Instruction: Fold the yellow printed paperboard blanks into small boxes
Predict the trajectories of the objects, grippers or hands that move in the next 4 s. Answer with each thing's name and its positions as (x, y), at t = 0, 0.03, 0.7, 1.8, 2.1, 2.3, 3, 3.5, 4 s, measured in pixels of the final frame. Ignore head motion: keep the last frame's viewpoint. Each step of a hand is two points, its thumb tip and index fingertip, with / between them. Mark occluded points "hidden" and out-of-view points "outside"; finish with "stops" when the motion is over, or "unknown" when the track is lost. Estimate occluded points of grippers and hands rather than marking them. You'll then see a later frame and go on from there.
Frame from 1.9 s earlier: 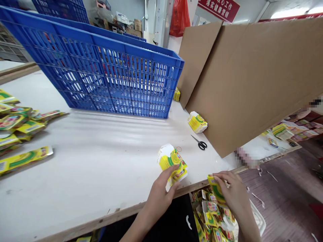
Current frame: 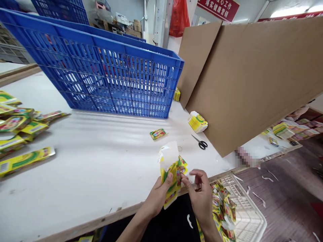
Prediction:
yellow printed paperboard box: (173, 179) (173, 180) (178, 195) (186, 197) (183, 192) (184, 194) (186, 196) hidden hidden
yellow printed paperboard box: hidden hidden (174, 160) (174, 160) (174, 160) (174, 160) (174, 160) (177, 162) (179, 168)
left hand: (172, 173)/(183, 170) (173, 173)/(183, 171) (187, 187)/(182, 195) (187, 199)/(184, 173) (182, 191)/(185, 175) (182, 192)/(187, 176) (186, 192)/(186, 177) (178, 182)/(181, 171) (176, 177)/(175, 170)
right hand: (184, 180)/(187, 174) (185, 180)/(188, 171) (186, 186)/(187, 174) (194, 181)/(190, 175) (191, 187)/(188, 175) (186, 186)/(187, 176) (192, 181)/(186, 176) (186, 167)/(188, 161) (188, 173)/(188, 170)

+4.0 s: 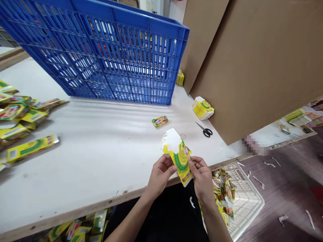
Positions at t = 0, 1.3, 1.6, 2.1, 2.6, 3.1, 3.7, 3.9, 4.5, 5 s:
yellow printed paperboard box: (181, 159) (188, 186) (186, 179) (184, 172) (188, 183) hidden hidden hidden hidden hidden
yellow printed paperboard box: hidden (175, 148) (175, 148) (175, 148) (175, 148) (179, 151) (177, 165) (179, 170) (184, 173) (189, 187)
left hand: (179, 166)/(177, 159) (186, 183)/(184, 167) (188, 183)/(182, 154) (182, 181)/(192, 163) (193, 185)/(198, 168) (182, 172)/(186, 157) (182, 172)/(185, 156) (183, 175)/(187, 158) (184, 172)/(180, 153) (192, 190)/(191, 163)
right hand: (190, 161)/(191, 158) (196, 171)/(193, 171) (198, 171)/(197, 165) (189, 175)/(190, 164) (200, 173)/(194, 166) (189, 157)/(192, 151) (187, 167)/(187, 163) (188, 171)/(186, 165) (193, 172)/(197, 157) (202, 173)/(200, 165)

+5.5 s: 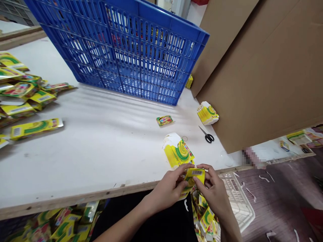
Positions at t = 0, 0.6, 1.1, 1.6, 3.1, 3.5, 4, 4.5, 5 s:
yellow printed paperboard box: (193, 180) (210, 191) hidden hidden hidden hidden hidden hidden hidden
yellow printed paperboard box: (179, 152) (179, 152) (179, 153) (190, 156) (188, 197) (187, 184) (186, 185) (218, 174) hidden
left hand: (187, 184)/(196, 168) (193, 184)/(197, 163) (181, 175)/(187, 165) (178, 167)/(177, 156) (190, 190)/(190, 170) (185, 182)/(190, 166) (185, 180)/(189, 162) (184, 173)/(188, 161) (180, 173)/(185, 163)
right hand: (194, 178)/(196, 168) (213, 177)/(212, 170) (184, 156)/(188, 153) (198, 159)/(198, 158) (200, 176)/(196, 179) (204, 177)/(195, 168) (193, 174)/(194, 164) (207, 168)/(208, 161) (188, 156)/(190, 155)

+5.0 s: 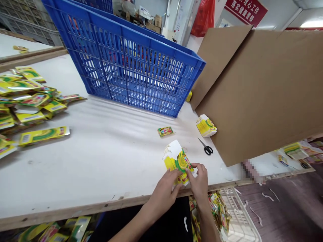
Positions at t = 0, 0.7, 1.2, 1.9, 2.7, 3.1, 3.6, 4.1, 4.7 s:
yellow printed paperboard box: (180, 163) (185, 177) (185, 178) (190, 205) (189, 194) (192, 205) hidden hidden hidden
yellow printed paperboard box: hidden hidden hidden (178, 162) (178, 162) (178, 162) (178, 162) (186, 171) (182, 178)
left hand: (181, 185)/(187, 174) (189, 191)/(193, 174) (183, 176)/(183, 168) (190, 203)/(189, 180) (184, 194)/(192, 176) (189, 201)/(196, 181) (185, 187)/(189, 180) (184, 176)/(182, 170) (185, 177)/(187, 171)
right hand: (189, 168)/(191, 167) (192, 184)/(191, 179) (189, 185)/(189, 185) (200, 187)/(196, 188) (190, 188)/(192, 179) (200, 188)/(195, 183) (193, 170)/(195, 165) (196, 176)/(195, 172) (187, 187)/(184, 181)

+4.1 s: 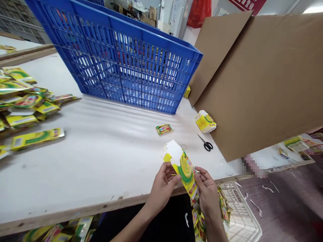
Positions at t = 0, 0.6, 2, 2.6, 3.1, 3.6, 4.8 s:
yellow printed paperboard box: (184, 169) (180, 176) (196, 214) (192, 197) (193, 200) hidden hidden
yellow printed paperboard box: hidden hidden (177, 160) (177, 160) (177, 160) (177, 160) (183, 177)
left hand: (182, 174)/(180, 168) (183, 175)/(185, 169) (195, 207)/(195, 191) (189, 195)/(194, 177) (190, 193)/(192, 175) (188, 187)/(191, 178) (186, 190)/(190, 173)
right hand: (195, 173)/(194, 168) (185, 185)/(183, 179) (203, 189)/(198, 191) (198, 190)/(195, 178) (200, 184)/(196, 177) (208, 178)/(208, 173) (190, 182)/(188, 177)

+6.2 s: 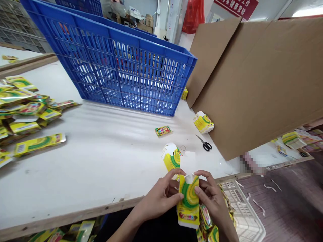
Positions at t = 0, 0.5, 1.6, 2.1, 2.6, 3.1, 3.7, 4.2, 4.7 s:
yellow printed paperboard blank: (172, 158) (172, 158) (172, 158) (172, 158) (175, 158) (175, 160) (182, 162) (183, 163) (193, 161)
left hand: (188, 197)/(187, 177) (185, 196)/(184, 169) (187, 192)/(188, 172) (187, 191)/(191, 179) (180, 187)/(185, 180) (176, 184)/(181, 179) (174, 169)/(174, 168) (179, 164)/(178, 172) (173, 163)/(170, 170)
right hand: (196, 187)/(195, 176) (198, 183)/(196, 172) (197, 181)/(194, 175) (206, 172)/(207, 170) (181, 164)/(185, 165) (186, 163)/(187, 166) (191, 165)/(189, 167) (192, 169)/(187, 172) (197, 168)/(195, 168)

